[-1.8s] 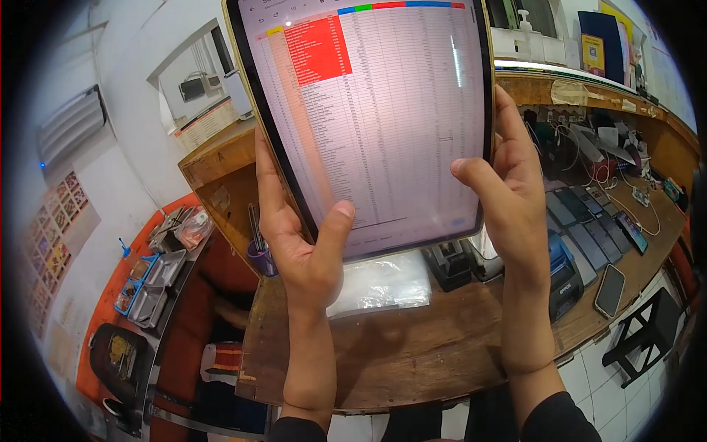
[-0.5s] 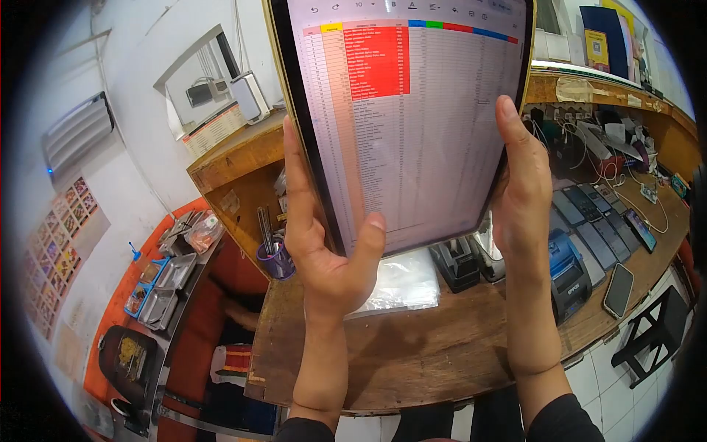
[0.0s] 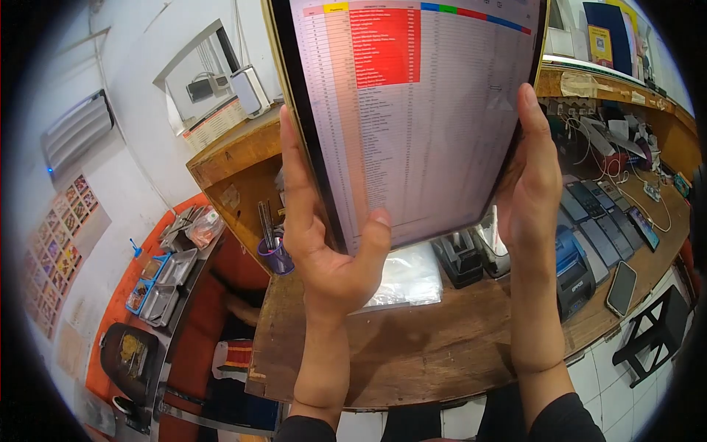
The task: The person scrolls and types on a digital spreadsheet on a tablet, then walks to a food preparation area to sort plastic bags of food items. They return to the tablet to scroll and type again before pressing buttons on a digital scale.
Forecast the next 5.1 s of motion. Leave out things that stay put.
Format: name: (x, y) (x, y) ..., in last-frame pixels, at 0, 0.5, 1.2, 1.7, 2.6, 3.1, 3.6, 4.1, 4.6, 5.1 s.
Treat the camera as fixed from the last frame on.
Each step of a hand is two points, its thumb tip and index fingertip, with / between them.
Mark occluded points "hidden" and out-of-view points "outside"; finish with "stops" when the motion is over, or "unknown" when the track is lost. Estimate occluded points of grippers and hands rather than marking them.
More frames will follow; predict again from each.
tablet with gold edge: (411, 113) (411, 114) (373, 126) (371, 122) (366, 129) (368, 126) (368, 126) (363, 126) (359, 122) (360, 117)
left hand: (374, 219)/(285, 118) (375, 212)/(285, 120) (323, 191)/(278, 126) (312, 193)/(276, 124) (329, 207)/(254, 128) (366, 198)/(268, 123) (377, 195)/(270, 124) (384, 200)/(260, 125) (352, 196)/(257, 126) (332, 182)/(250, 125)
right hand: (528, 99)/(480, 82) (512, 92)/(468, 110) (430, 209)/(468, 86) (437, 207)/(474, 86) (446, 189)/(480, 71) (446, 189)/(481, 70) (461, 195)/(484, 68) (466, 196)/(488, 72) (464, 152)/(463, 70) (469, 149)/(470, 63)

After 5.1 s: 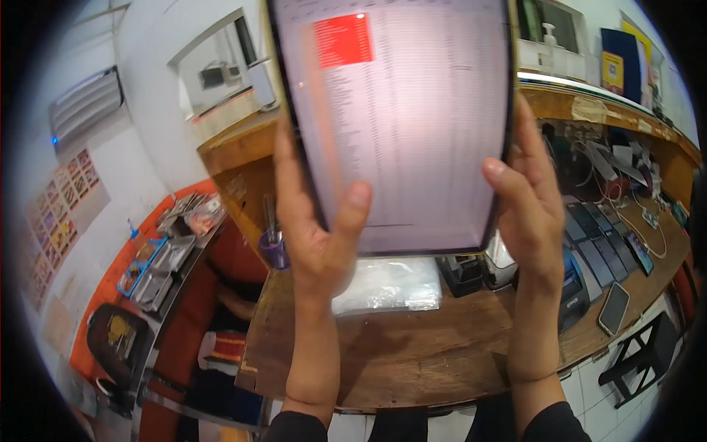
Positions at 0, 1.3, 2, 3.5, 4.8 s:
tablet with gold edge: (400, 122) (427, 135) (480, 418) (366, 370) (73, 356)
left hand: (367, 179)/(285, 114) (301, 192)/(282, 124) (372, 420)/(418, 270) (285, 404)/(276, 384) (62, 363)/(70, 356)
right hand: (497, 163)/(501, 84) (562, 166)/(556, 148) unknown

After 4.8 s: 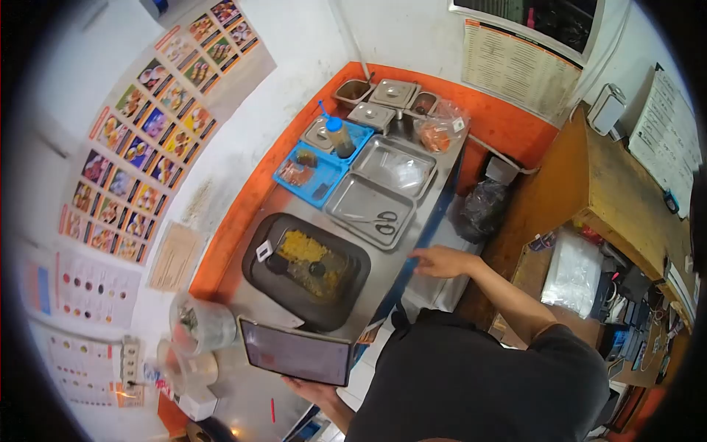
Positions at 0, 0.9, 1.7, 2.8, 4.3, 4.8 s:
tablet with gold edge: (296, 354) (348, 255) (371, 206) (357, 228) (352, 236) (351, 242)
clear plastic bag: (441, 127) (442, 119) (445, 131) (434, 84) (445, 126) (440, 101)
orange sauce packet: hidden hidden hidden (408, 160) (349, 218) (349, 218)
left hand: (283, 375)/(286, 354) (343, 270)/(340, 264) (364, 216)/(361, 213) (355, 244)/(346, 238) (352, 250)/(344, 243) (353, 256)/(344, 251)
right hand: (417, 270)/(412, 255) (439, 131)/(437, 129) (451, 126)/(450, 127) (404, 107)/(400, 112) (461, 118)/(459, 119) (440, 70)/(440, 70)

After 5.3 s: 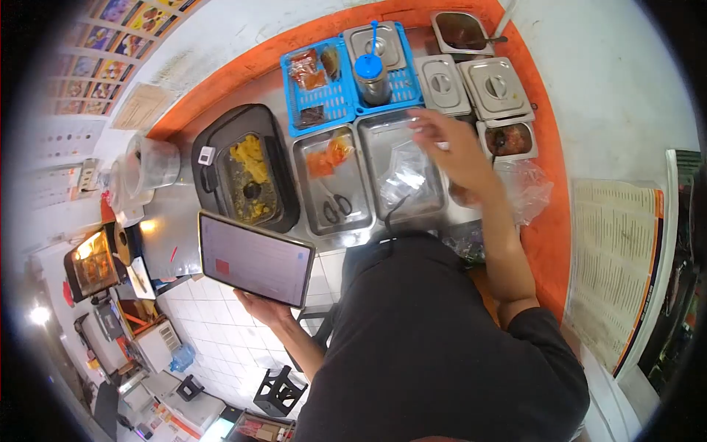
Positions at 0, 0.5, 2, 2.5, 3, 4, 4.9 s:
tablet with gold edge: (255, 260) (257, 243) (261, 263) (265, 244) (247, 245) hidden (230, 237)
clear plastic bag: (513, 191) (504, 186) (502, 186) (504, 189) (497, 184) stops
bunch of orange sauce packets: hidden hidden hidden (497, 188) (531, 176) (340, 121) (330, 183)
left hand: (237, 288)/(241, 266) (239, 270)/(246, 248) (245, 291)/(250, 270) (244, 271)/(249, 250) (230, 272)/(235, 252) unknown
right hand: (419, 135)/(416, 124) (488, 189)/(487, 184) (508, 185)/(506, 180) (498, 191)/(500, 189) (552, 182)/(556, 180) (306, 118)/(306, 114) (491, 184)/(491, 180)

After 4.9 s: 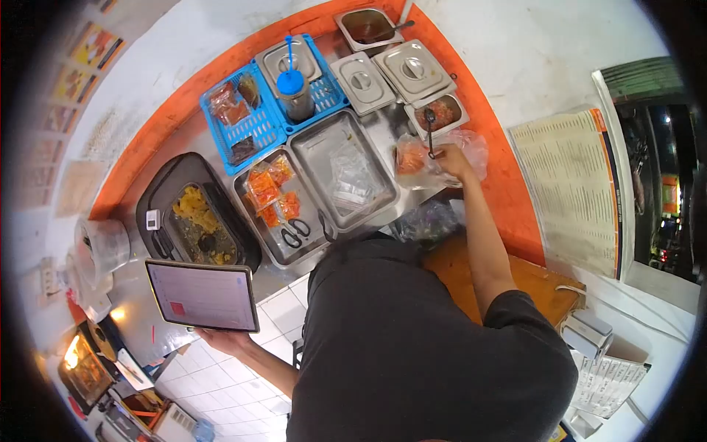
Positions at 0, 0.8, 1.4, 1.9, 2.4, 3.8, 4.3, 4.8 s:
tablet with gold edge: (203, 296) (217, 296) (225, 327) (217, 307) (221, 306) (217, 306) (215, 310) (220, 325)
orange sauce packet: hidden (474, 136) (269, 180) (269, 180) (269, 180) hidden hidden hidden
orange sauce packet: hidden hidden hidden hidden (471, 142) (270, 181) (270, 181) hidden
orange sauce packet: hidden hidden hidden hidden hidden hidden (473, 142) (270, 177)
left hand: (196, 326)/(194, 306) (210, 330)/(208, 306) (223, 358)/(219, 336) (211, 340)/(208, 319) (213, 340)/(210, 317) (209, 339)/(206, 317) (204, 344)/(203, 320) (213, 361)/(208, 340)
right hand: (433, 160)/(432, 155) (496, 144)/(497, 127) (415, 131)/(410, 122) (421, 155)/(423, 152) (489, 147)/(489, 144) (421, 151)/(426, 147) (495, 145)/(497, 135) (326, 167)/(323, 149)

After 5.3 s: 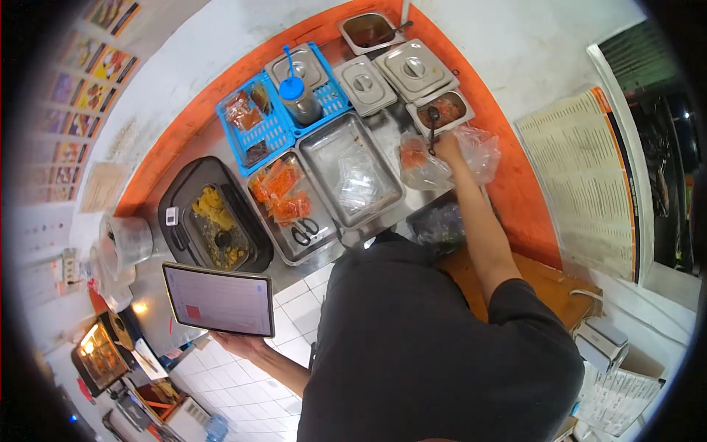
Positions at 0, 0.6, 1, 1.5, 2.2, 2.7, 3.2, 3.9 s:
tablet with gold edge: (219, 301) (235, 295) (220, 293) (202, 298) (204, 285) (206, 293) (208, 309) (205, 304)
clear plastic bag: (449, 157) (446, 161) (444, 164) (446, 171) (436, 174) (443, 220) (273, 212) (316, 205)
left hand: (210, 329)/(210, 309) (225, 325)/(224, 305) (208, 322)/(210, 302) (189, 324)/(191, 305) (188, 312)/(195, 295) (193, 317)/(197, 301) (196, 335)/(199, 320) (192, 330)/(196, 315)
right hand: (428, 146)/(434, 143) (420, 153)/(425, 153) (413, 156)/(421, 157) (417, 161)/(435, 164) (465, 157)/(468, 145) (427, 189)/(430, 184) (262, 208)/(280, 205) (286, 229)/(281, 220)

